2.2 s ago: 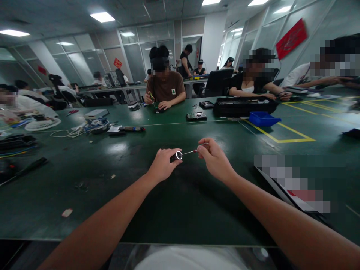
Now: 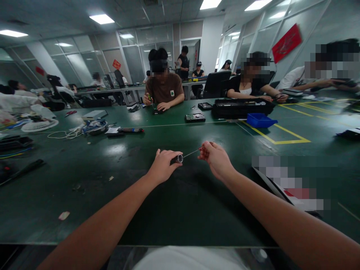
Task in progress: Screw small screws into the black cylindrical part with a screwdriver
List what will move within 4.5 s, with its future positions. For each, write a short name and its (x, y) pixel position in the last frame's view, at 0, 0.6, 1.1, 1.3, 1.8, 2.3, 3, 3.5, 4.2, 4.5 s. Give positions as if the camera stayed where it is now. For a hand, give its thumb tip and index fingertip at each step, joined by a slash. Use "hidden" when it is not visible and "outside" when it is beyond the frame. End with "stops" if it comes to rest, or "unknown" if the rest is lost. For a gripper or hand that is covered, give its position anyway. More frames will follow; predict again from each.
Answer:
right hand: (203, 141)/(202, 146) (196, 144)/(197, 150) (198, 144)/(195, 151) (198, 145)/(195, 149) (197, 145)/(194, 150) (199, 143)/(195, 147) (198, 145)/(197, 144) (197, 145)/(194, 146) (199, 146)/(194, 149) (202, 141)/(199, 146)

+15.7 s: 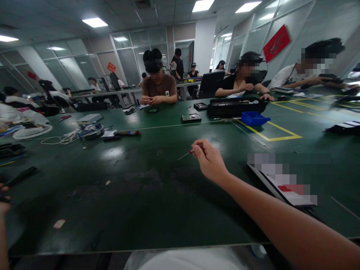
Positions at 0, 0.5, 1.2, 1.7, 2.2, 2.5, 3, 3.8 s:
black cylindrical part with silver rim: hidden hidden (102, 152) (172, 158) stops

